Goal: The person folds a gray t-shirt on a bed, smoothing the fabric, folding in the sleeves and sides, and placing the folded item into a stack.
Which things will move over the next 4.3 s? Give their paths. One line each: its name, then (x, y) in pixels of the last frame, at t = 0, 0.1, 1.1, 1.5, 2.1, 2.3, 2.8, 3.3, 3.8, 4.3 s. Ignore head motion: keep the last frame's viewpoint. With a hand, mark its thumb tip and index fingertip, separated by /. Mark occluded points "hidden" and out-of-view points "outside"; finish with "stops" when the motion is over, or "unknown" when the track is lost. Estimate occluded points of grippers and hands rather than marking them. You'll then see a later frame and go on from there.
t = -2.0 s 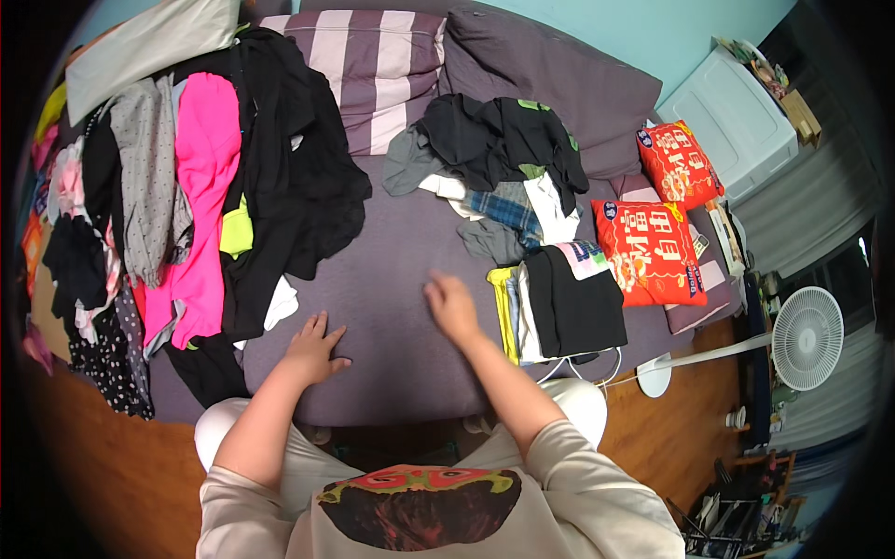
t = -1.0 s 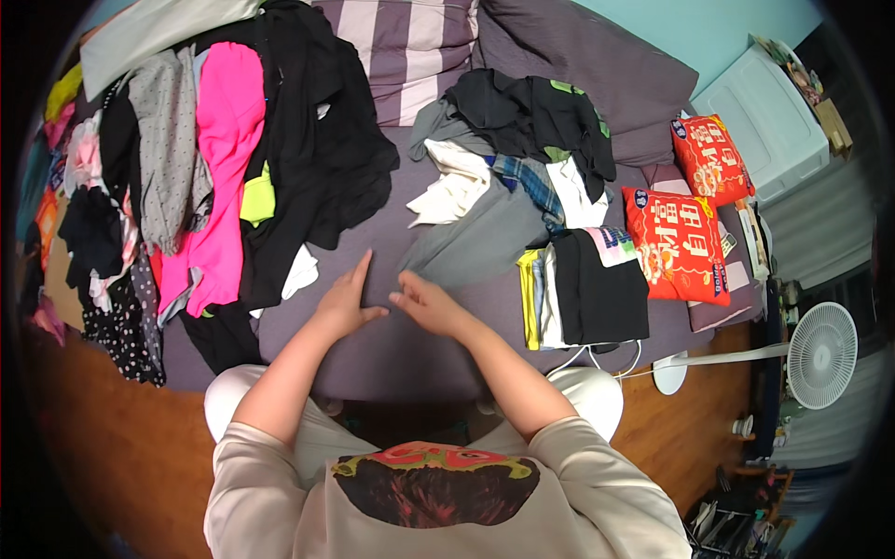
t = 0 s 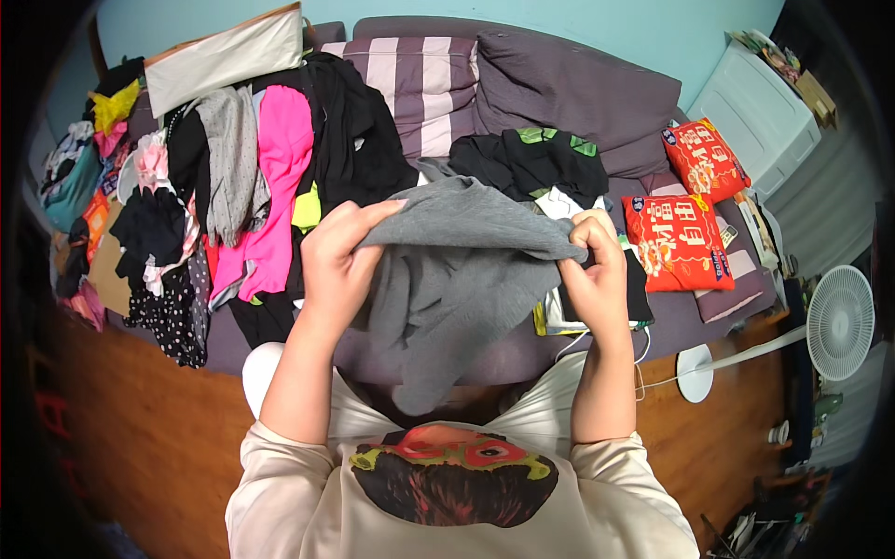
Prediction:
gray t-shirt: (461, 273) (463, 278) (436, 311) (453, 321) (441, 320) (470, 307) (440, 305) (417, 311) (443, 320) (451, 302)
left hand: (377, 236)/(393, 203) (373, 255)/(390, 223) (283, 259)/(281, 254) (387, 338)/(385, 321) (489, 320)/(478, 320) (431, 257)/(428, 262) (342, 251)/(354, 251) (346, 290)/(320, 275) (456, 340)/(453, 269) (348, 273)/(340, 263)
right hand: (565, 259)/(581, 252) (569, 257)/(580, 249) (588, 284)/(583, 271) (565, 267)/(564, 251) (552, 286)/(554, 269) (566, 277)/(569, 266) (572, 275)/(572, 261) (529, 326)/(527, 317) (482, 316)/(477, 290) (593, 242)/(592, 232)

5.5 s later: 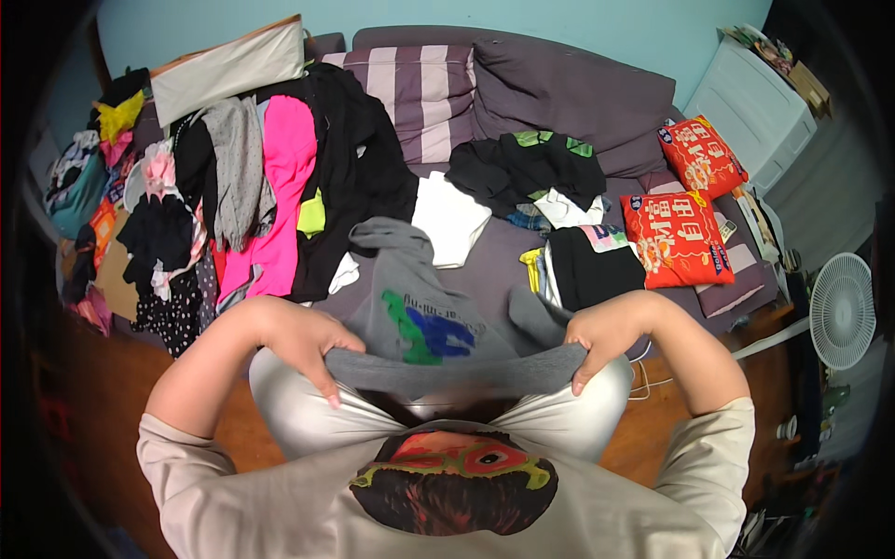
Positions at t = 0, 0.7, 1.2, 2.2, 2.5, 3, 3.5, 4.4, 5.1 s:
gray t-shirt: (441, 328) (435, 259) (437, 258) (450, 302) (433, 284) (425, 329) (396, 287) (417, 294) (389, 284)
left hand: (332, 412)/(356, 374) (281, 228)/(282, 222) (273, 244)/(285, 234) (397, 274)/(352, 262) (399, 246)/(378, 213) (448, 270)/(447, 243) (340, 209)/(327, 205) (461, 194)/(428, 158) (354, 166)/(347, 110)
right hand: (577, 399)/(582, 379) (584, 240)/(590, 231) (617, 243)/(611, 229) (554, 194)/(529, 179) (534, 170)/(514, 154) (453, 253)/(464, 217) (525, 303)/(544, 288) (449, 139)/(456, 126) (458, 264)/(455, 254)

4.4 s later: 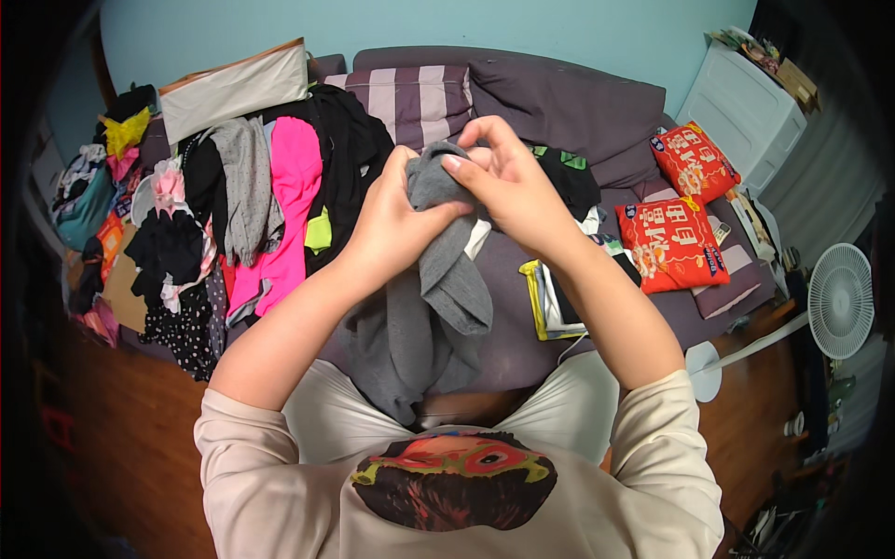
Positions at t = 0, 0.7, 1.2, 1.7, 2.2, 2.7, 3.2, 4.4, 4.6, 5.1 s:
gray t-shirt: (424, 300) (396, 293) (406, 345) (398, 342) (401, 316) (389, 309) (391, 313) (412, 301) (418, 307) (417, 319)
left hand: (461, 209)/(430, 176) (363, 184)/(356, 133) (419, 292)/(418, 269) (393, 285)/(395, 271) (363, 272)/(370, 251) (342, 236)/(341, 229) (326, 249)/(331, 235) (289, 243)/(299, 253) (296, 254)/(303, 264) (299, 286)/(301, 268)
right hand: (449, 160)/(455, 147) (461, 274)/(457, 265) (429, 286)/(430, 266) (430, 309)/(433, 292) (479, 262)/(476, 263) (447, 321)/(445, 265) (476, 307)/(475, 281) (575, 253)/(571, 242) (584, 249)/(577, 241) (553, 277)/(565, 249)

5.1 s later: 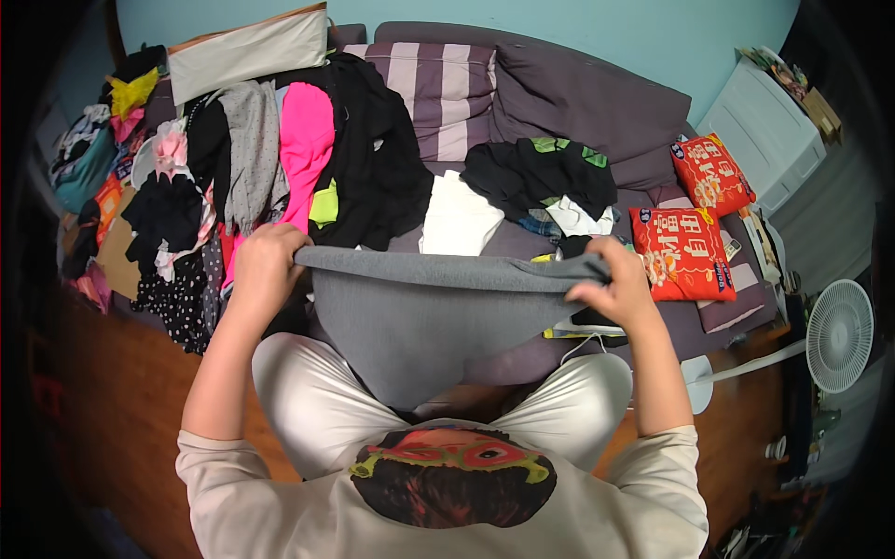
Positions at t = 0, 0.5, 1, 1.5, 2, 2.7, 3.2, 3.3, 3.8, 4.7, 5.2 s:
gray t-shirt: (427, 310) (448, 280) (453, 243) (459, 284) (438, 276) (468, 282) (460, 281) (455, 274) (452, 276) (450, 256) (435, 249)
left hand: (301, 264)/(305, 245) (314, 255)/(312, 219) (230, 166)/(244, 131) (267, 243)/(265, 222) (244, 241)/(259, 211) (368, 196)/(375, 180) (367, 201)/(387, 167) (371, 232)/(388, 195) (375, 357)/(407, 335) (375, 298)/(370, 285) (345, 251)/(343, 282)
right hand: (573, 278)/(588, 250) (624, 216)/(623, 188) (701, 199)/(709, 162) (691, 219)/(687, 185) (668, 264)/(654, 237) (596, 222)/(603, 209) (579, 224)/(590, 199) (566, 233)/(572, 208) (512, 358)/(501, 328) (416, 334)/(403, 331) (455, 184)/(470, 174)

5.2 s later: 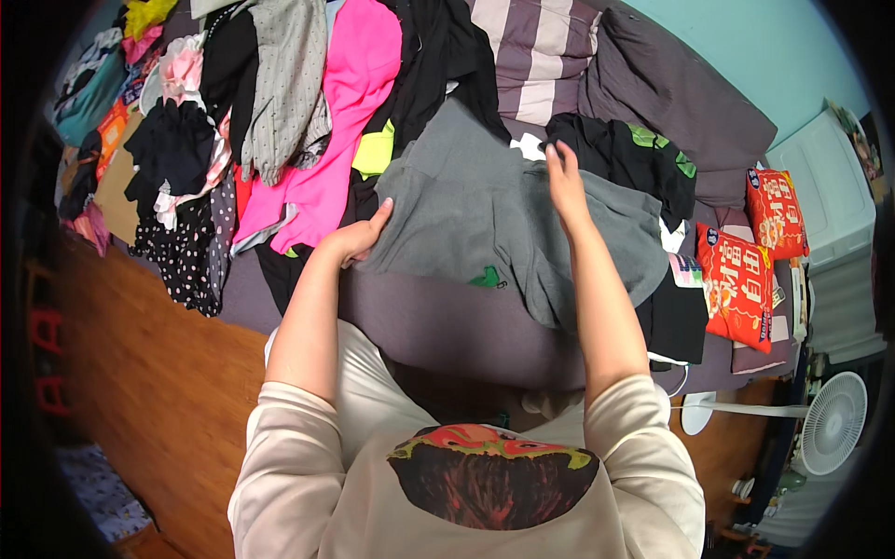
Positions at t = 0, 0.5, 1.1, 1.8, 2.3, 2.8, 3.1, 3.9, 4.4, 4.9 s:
gray t-shirt: (496, 224) (511, 219) (530, 234) (550, 234) (546, 233) (550, 232) (550, 232) (550, 232) (530, 225) (538, 225)
stack of folded clothes: (671, 316) (671, 316) (671, 316) (671, 316) (671, 316) (657, 312) (654, 308) (683, 310) (693, 312) (693, 312)
left hand: (388, 209)/(378, 241) (402, 212)/(387, 205) (481, 277)/(499, 263) (555, 247)/(552, 245) (537, 259)/(544, 252) (626, 308)/(591, 288) (616, 306)/(589, 299) (656, 337)/(640, 316) (548, 296)/(555, 274) (568, 274)/(569, 266)
right hand: (539, 156)/(554, 147) (511, 268)/(528, 253) (588, 312)/(597, 300) (596, 319)/(606, 299) (626, 317)/(634, 295) (679, 317)/(688, 315) (679, 309)/(686, 303) (718, 305)/(729, 299) (584, 308)/(584, 290) (567, 331)/(585, 283)

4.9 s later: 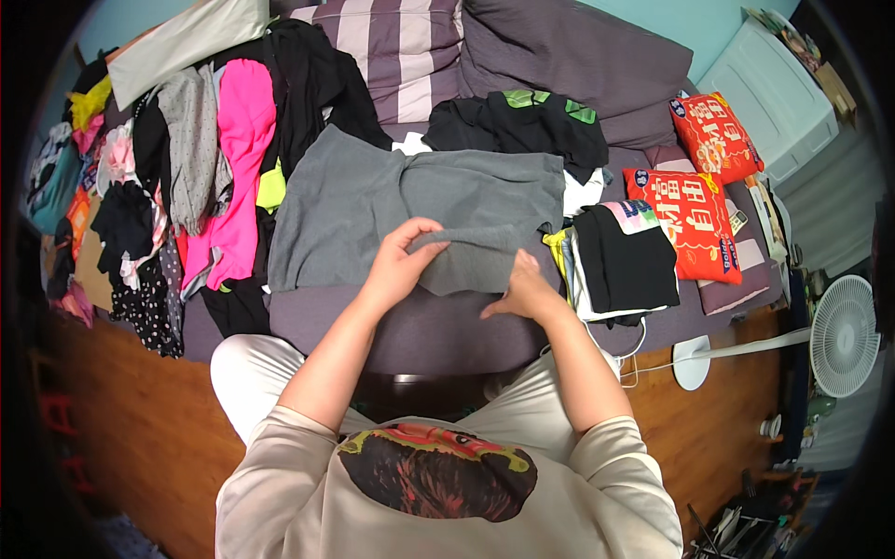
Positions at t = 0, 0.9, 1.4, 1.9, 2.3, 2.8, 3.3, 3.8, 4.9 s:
gray t-shirt: (420, 212) (424, 235) (419, 236) (406, 241) (407, 260) (406, 263) (401, 262) (407, 262) (402, 241)
left hand: (444, 250)/(445, 241) (475, 257)/(480, 247) (297, 251)/(279, 241) (265, 255)/(274, 259) (272, 317)/(264, 310) (284, 300)/(273, 293) (275, 315)/(262, 316) (274, 274)/(265, 266) (283, 169)/(293, 161)
right hand: (489, 311)/(497, 258) (564, 324)/(578, 315) (551, 294)/(576, 280) (573, 284)/(582, 271) (580, 282)/(585, 282) (560, 284)/(576, 263) (571, 307)/(579, 267) (566, 284)/(571, 264) (520, 164)/(526, 149)

